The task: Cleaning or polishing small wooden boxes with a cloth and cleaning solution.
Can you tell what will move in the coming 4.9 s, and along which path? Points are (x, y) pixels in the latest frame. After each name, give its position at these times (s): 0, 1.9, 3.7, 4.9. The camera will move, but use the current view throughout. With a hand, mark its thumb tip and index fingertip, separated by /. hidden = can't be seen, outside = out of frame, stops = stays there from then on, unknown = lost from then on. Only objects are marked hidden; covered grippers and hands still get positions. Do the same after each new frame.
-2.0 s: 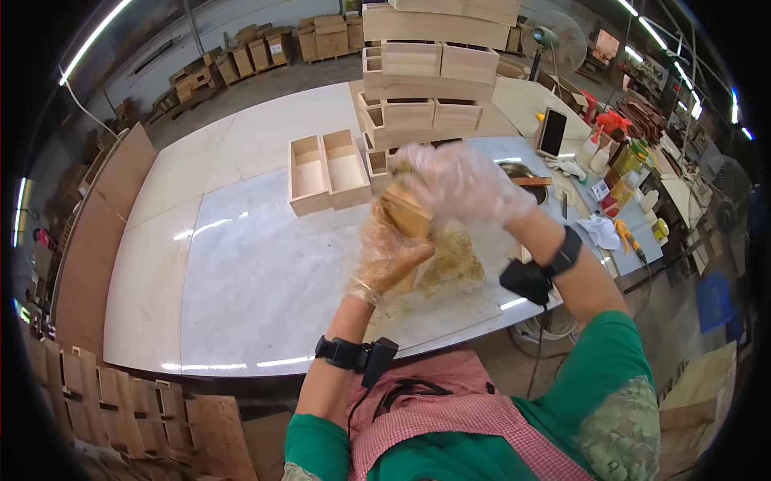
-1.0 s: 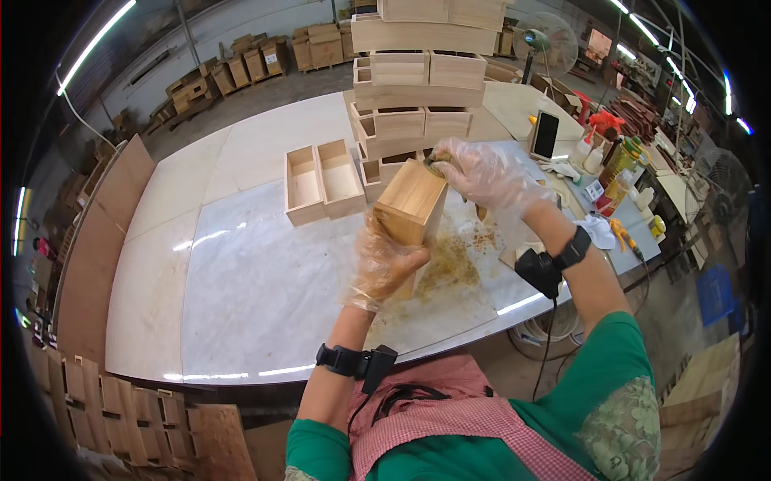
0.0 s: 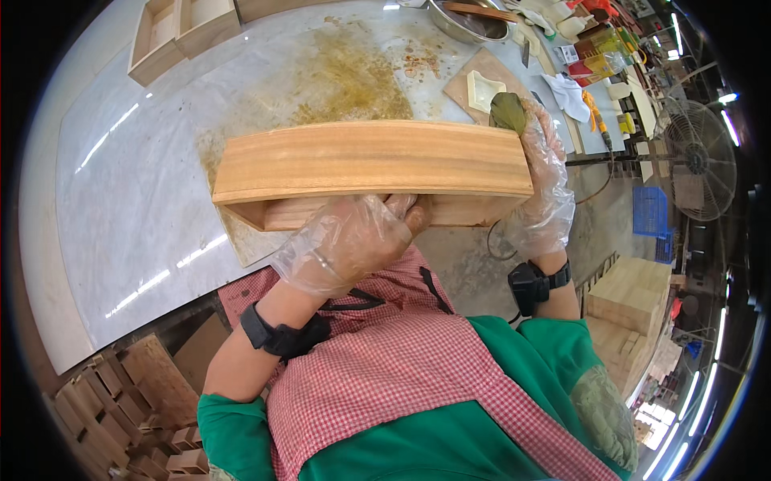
rectangular wooden box: (373, 171) (264, 175) (273, 171) (273, 162)
small green cloth wad: (507, 113) (199, 178) (229, 302) (274, 284)
left hand: (395, 222)/(411, 201) (224, 214)/(243, 210) (232, 222)/(228, 214) (234, 211)/(237, 210)
right hand: (511, 129)/(512, 109) (207, 196)/(200, 192) (252, 304)/(241, 304) (306, 293)/(288, 291)

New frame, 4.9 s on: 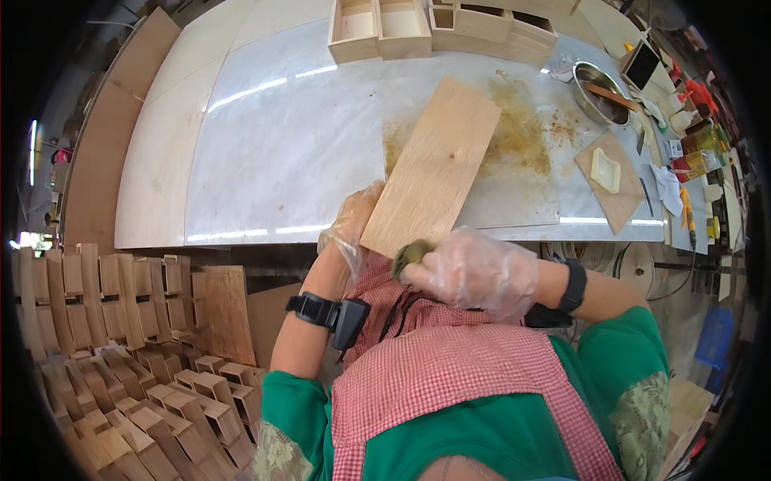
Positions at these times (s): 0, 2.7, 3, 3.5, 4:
rectangular wooden box: (355, 26) (355, 26) (355, 26) (358, 16) (334, 29)
rectangular wooden box: (404, 24) (404, 24) (404, 24) (414, 8) (396, 30)
small green cloth wad: (413, 256) hidden (483, 129) (500, 147) (605, 110)

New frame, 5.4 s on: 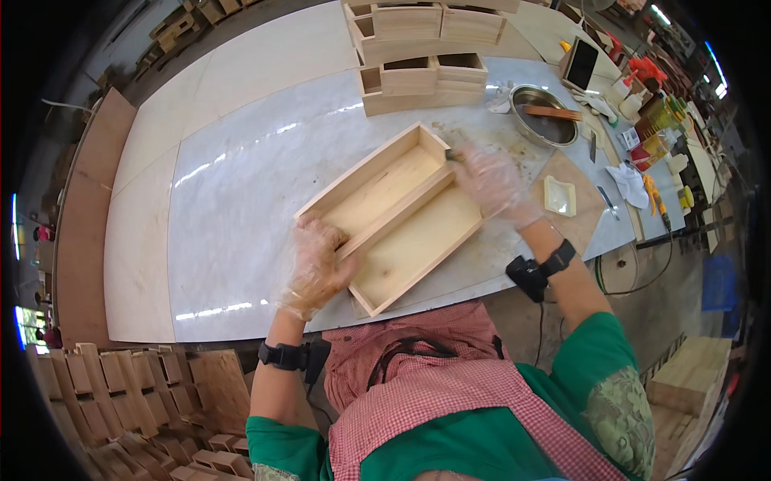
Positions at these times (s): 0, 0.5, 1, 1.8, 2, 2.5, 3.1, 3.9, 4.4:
rectangular wooden box: (373, 186) (369, 191) (363, 195) (342, 200) (348, 200) (370, 184) (362, 199) (373, 190) (376, 188)
rectangular wooden box: (416, 247) (418, 244) (421, 230) (400, 251) (406, 247) (417, 243) (421, 243) (421, 248) (422, 241)
small green cloth wad: (454, 156) (396, 194) (336, 258) (338, 214) (366, 212) (305, 225) (407, 129) (457, 149) (470, 159)
left hand: (360, 250)/(346, 245) (358, 252)/(347, 245) (387, 304)/(342, 257) (364, 282)/(328, 245) (362, 271)/(324, 236) (383, 285)/(373, 257) (367, 258)/(362, 238) (360, 260)/(355, 248) (354, 257)/(352, 249)
right hand: (451, 178)/(455, 168) (416, 200)/(422, 198) (347, 269)/(342, 257) (351, 226)/(344, 214) (376, 233)/(369, 223) (323, 237)/(312, 234) (398, 144)/(396, 132) (455, 152)/(462, 141) (471, 167)/(477, 157)

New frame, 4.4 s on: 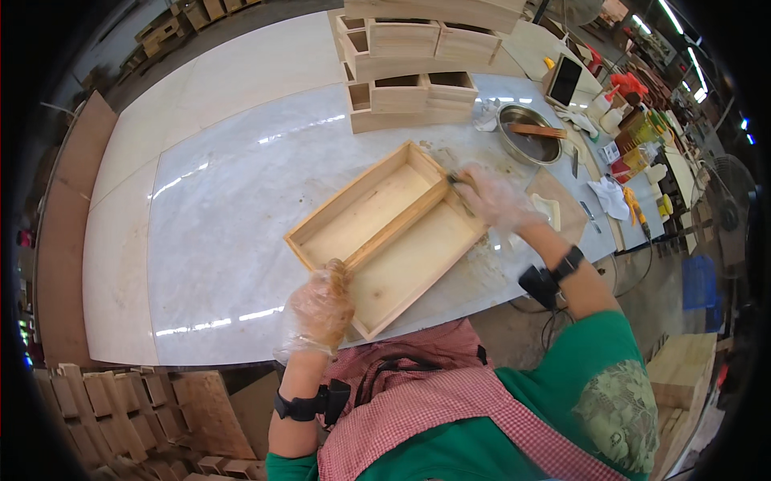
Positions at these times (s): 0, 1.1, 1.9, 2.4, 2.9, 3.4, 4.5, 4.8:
rectangular wooden box: (412, 262) (412, 259) (411, 269) (406, 256) (406, 256) (410, 259) (428, 253) (401, 268)
small green cloth wad: (457, 179) (479, 214) (383, 286) (353, 317) (366, 334) (370, 281) (520, 175) (439, 200)
left hand: (343, 278)/(340, 270) (341, 269)/(337, 263) (348, 298)/(324, 273) (377, 326)/(340, 295) (375, 328)/(341, 294) (384, 329)/(342, 289) (394, 330)/(386, 303) (372, 329)/(356, 285)
right hand: (459, 187)/(464, 176) (471, 241)/(469, 229) (385, 305)/(379, 289) (360, 311)/(349, 297) (376, 348)/(365, 335) (375, 302)/(367, 290) (516, 189)/(514, 175) (449, 220)/(444, 204)

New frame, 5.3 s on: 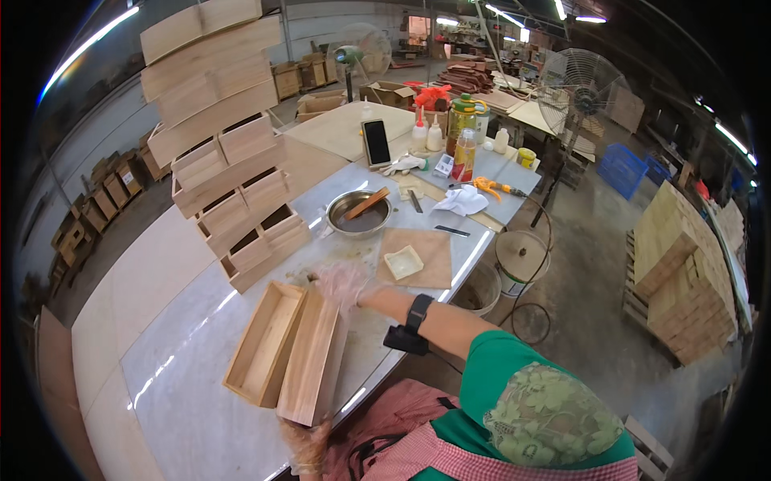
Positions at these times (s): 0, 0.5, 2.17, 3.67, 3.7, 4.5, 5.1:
rectangular wooden box: (313, 355) (318, 350) (325, 346) (321, 336) (322, 335) (260, 373) (268, 330)
small green cloth wad: (313, 278) (321, 271) (290, 358) (287, 393) (286, 403) (241, 329) (247, 301)
left hand: (331, 414)/(290, 396) (336, 409)/(294, 395) (342, 404)/(300, 388) (333, 405)/(293, 392) (335, 409)/(301, 396) (288, 398)/(218, 358) (290, 355)/(244, 328)
right hand: (324, 295)/(322, 289) (328, 284)/(326, 275) (301, 375)/(294, 366) (300, 406)/(298, 404) (303, 410)/(298, 409) (258, 345)/(245, 331) (254, 312)/(246, 303)

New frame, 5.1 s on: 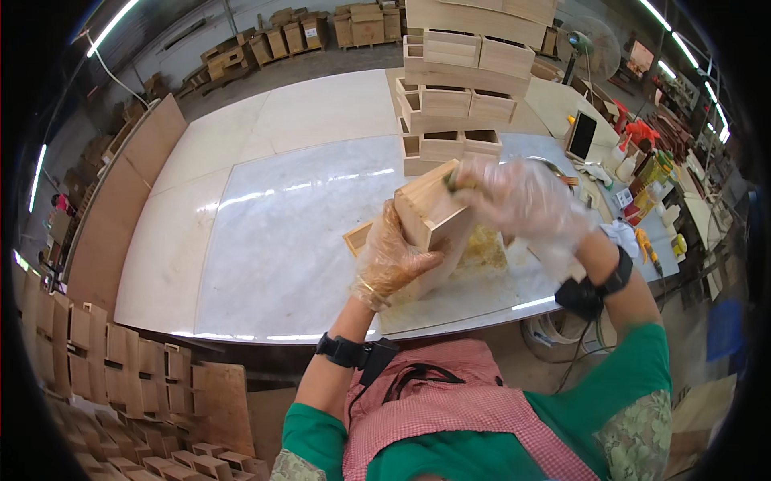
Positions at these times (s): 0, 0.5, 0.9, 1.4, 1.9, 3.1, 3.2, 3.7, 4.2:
rectangular wooden box: (431, 219) (437, 217) (435, 214) (438, 218) (439, 218) (444, 252) (447, 265) (427, 286) (435, 275)
small green cloth wad: (455, 182) (436, 199) (461, 198) (464, 161) (461, 160) (552, 187) (553, 185) (540, 188) (554, 190)
left hand: (442, 252)/(412, 203) (445, 252)/(415, 206) (443, 249)/(410, 205) (443, 255)/(408, 204) (441, 255)/(406, 204) (462, 269)/(441, 220) (466, 281)/(444, 239) (384, 345)/(348, 275) (394, 339)/(371, 297)
right hand: (457, 194)/(451, 182) (449, 207)/(443, 193) (468, 220)/(468, 201) (464, 171)/(465, 157) (462, 170)/(463, 154) (549, 189)/(556, 183) (548, 187)/(555, 183) (541, 193)/(545, 189) (551, 187)/(552, 187)

